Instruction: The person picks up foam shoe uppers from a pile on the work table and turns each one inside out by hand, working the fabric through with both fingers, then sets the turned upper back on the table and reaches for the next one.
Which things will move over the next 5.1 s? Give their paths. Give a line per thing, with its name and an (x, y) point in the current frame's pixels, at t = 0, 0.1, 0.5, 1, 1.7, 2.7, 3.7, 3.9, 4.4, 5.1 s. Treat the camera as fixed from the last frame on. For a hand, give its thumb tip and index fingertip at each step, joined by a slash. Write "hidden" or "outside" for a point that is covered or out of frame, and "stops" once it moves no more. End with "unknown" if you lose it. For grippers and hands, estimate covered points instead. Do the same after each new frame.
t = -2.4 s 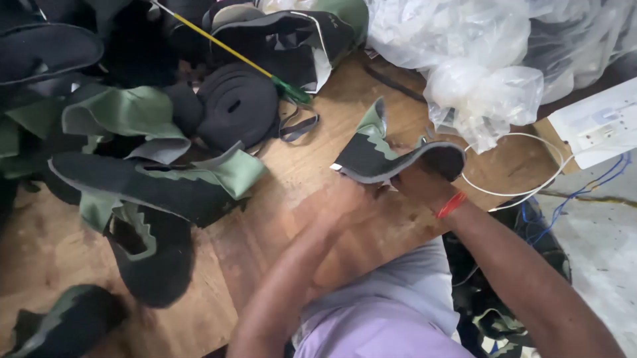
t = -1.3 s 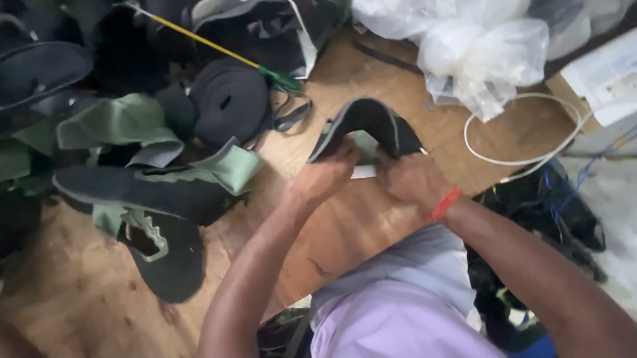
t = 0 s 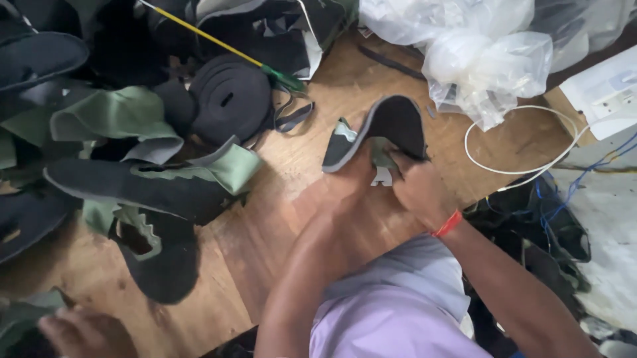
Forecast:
black shoe upper with green collar: (376, 134) (375, 130) (374, 142) (375, 145) (386, 162) (398, 140) (338, 154) (356, 154) (362, 142) (359, 140)
left hand: (371, 144)/(373, 115) (370, 138)/(366, 123) (353, 182)/(365, 159) (360, 176)/(365, 151) (362, 213)/(365, 194) (387, 192)/(393, 175) (343, 171)/(342, 165) (362, 190)/(363, 174) (376, 154)/(368, 147) (372, 163)/(372, 159)
right hand: (391, 166)/(388, 150) (391, 166)/(388, 153) (396, 175)/(382, 144) (390, 188)/(384, 160) (404, 186)/(385, 161) (412, 169)/(400, 153) (361, 175)/(361, 153) (366, 156)/(361, 143) (380, 150)/(374, 142) (377, 156)/(374, 142)

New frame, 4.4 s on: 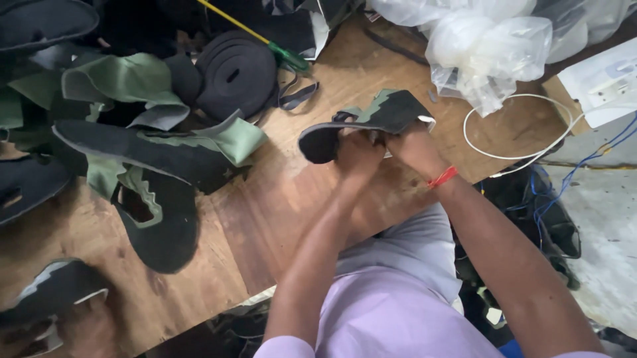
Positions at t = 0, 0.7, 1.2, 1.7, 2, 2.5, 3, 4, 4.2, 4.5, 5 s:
black shoe upper with green collar: (366, 122) (363, 120) (346, 124) (348, 129) (348, 131) (351, 121) (357, 125) (365, 143) (364, 140) (363, 136) (367, 135)
left hand: (379, 136)/(371, 128) (375, 144)/(375, 140) (356, 136)/(360, 128) (363, 143)/(366, 113) (360, 143)/(369, 124) (362, 133)/(371, 118) (364, 139)/(365, 135) (358, 160)/(355, 132) (357, 157)/(356, 142) (353, 156)/(355, 138) (362, 176)/(369, 155)
right hand: (383, 130)/(378, 122) (380, 136)/(378, 122) (379, 149)/(384, 150) (376, 151)/(378, 140) (383, 143)/(375, 127) (383, 146)/(388, 143) (387, 150)/(392, 147) (379, 191)/(383, 159) (375, 198)/(377, 151) (371, 197)/(377, 144) (389, 159)/(388, 156)

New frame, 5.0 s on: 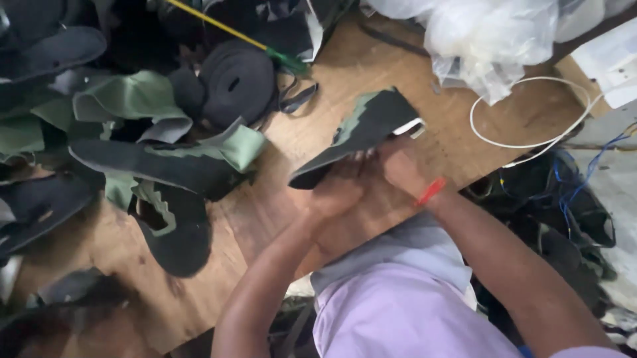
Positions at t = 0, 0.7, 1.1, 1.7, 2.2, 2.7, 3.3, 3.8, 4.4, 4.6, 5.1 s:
black shoe upper with green collar: (360, 131) (325, 134) (372, 115) (381, 127) (388, 129) (393, 122) (384, 125) (382, 135) (386, 140) (384, 142) (397, 123)
left hand: (356, 174)/(363, 152) (379, 165)/(379, 147) (374, 153)/(357, 124) (350, 140)/(353, 130) (356, 141)/(356, 114) (357, 139)/(360, 124) (352, 144)/(355, 127) (354, 160)/(352, 151) (355, 190)/(353, 192) (376, 179)/(360, 153) (400, 192)/(385, 150)
right hand: (384, 154)/(384, 151) (366, 118)/(356, 105) (367, 154)/(353, 144) (365, 144)/(351, 118) (367, 146)/(357, 115) (362, 126)/(366, 109) (369, 118)/(366, 108) (373, 127)/(368, 117) (384, 150)/(367, 130) (388, 155)/(377, 135) (394, 144)/(383, 134)

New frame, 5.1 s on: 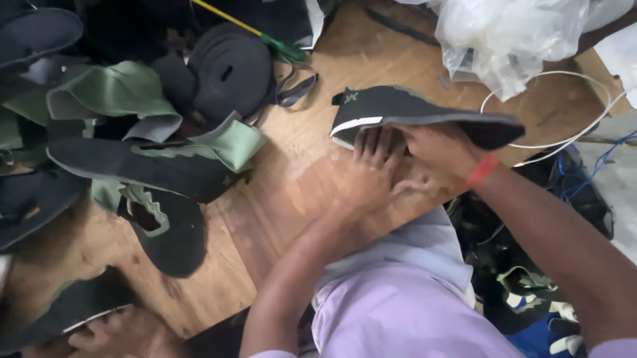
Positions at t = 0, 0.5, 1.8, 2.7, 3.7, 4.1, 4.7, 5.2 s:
black shoe upper with green collar: (410, 113) (409, 128) hidden hidden hidden hidden hidden hidden
black shoe upper with green collar: (108, 105) (108, 105) (110, 99) (109, 103) (383, 102) (573, 101) (400, 94) (400, 191)
black shoe upper with green collar: (164, 165) (164, 165) (164, 165) (164, 165) (334, 141) outside (107, 55) (107, 55)
black shoe upper with green zigzag trim: (159, 223) (159, 223) (159, 223) (159, 223) (200, 194) (158, 185) stops
left hand: (413, 187)/(396, 142) (412, 207)/(377, 195) (123, 83)/(63, 92) (121, 68)/(112, 78) (341, 139)/(304, 109) (257, 127)/(252, 113) (342, 145)/(339, 98) (329, 207)/(351, 185)
right hand: (406, 136)/(394, 125) (375, 156)/(362, 142) (357, 194)/(348, 186) (386, 199)/(380, 196) unknown

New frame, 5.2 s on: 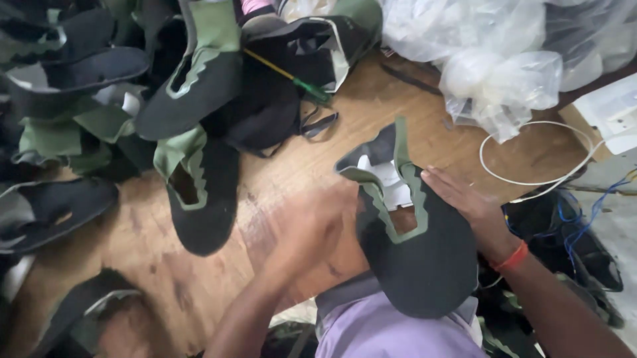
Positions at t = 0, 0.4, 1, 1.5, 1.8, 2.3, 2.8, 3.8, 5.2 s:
black shoe upper with green collar: (406, 219) (398, 241) (351, 152) (344, 152) (341, 152) (347, 155) (348, 165) (342, 177) (390, 150)
left hand: (342, 228)/(363, 210) (348, 163)/(354, 147) (358, 194)/(360, 185) (356, 158)/(357, 143) (369, 147)/(363, 132) (360, 161)/(358, 158) (361, 168)/(360, 142) (353, 192)/(350, 178) (369, 193)/(373, 176)
right hand: (439, 207)/(425, 174) (431, 223)/(410, 196) (393, 155)/(392, 154) (375, 166)/(375, 159) (375, 168)/(375, 148) (396, 174)/(395, 147) (389, 184)/(387, 159) (385, 188)/(376, 159) (397, 171)/(399, 159)

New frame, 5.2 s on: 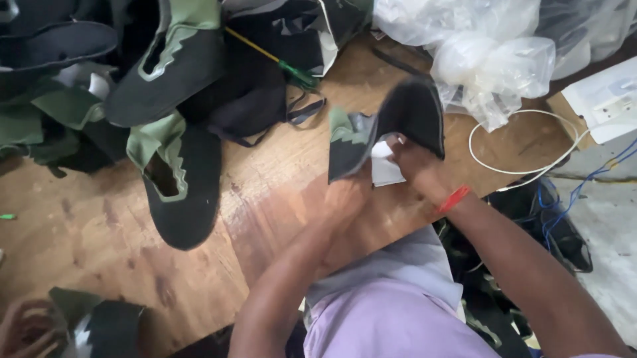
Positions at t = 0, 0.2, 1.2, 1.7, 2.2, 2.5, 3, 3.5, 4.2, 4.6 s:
black shoe upper with green collar: (383, 134) (383, 139) (382, 124) (394, 132) (388, 125) (393, 134) (393, 133) (356, 109) (363, 128) (363, 117)
left hand: (362, 179)/(366, 161) (372, 181)/(376, 163) (388, 181)/(378, 156) (383, 169)/(377, 156) (379, 168)/(372, 157) (381, 164)/(378, 147) (380, 169)/(378, 157) (338, 134)/(344, 124) (352, 164)/(351, 161) (366, 171)/(368, 147)
right hand: (390, 156)/(392, 143) (389, 157)/(390, 150) (373, 141)/(372, 135) (378, 149)/(376, 144) (381, 146)/(384, 141) (379, 143)/(377, 138) (373, 158)/(375, 149) (381, 168)/(365, 142) (383, 168)/(369, 151) (376, 162)/(373, 146)

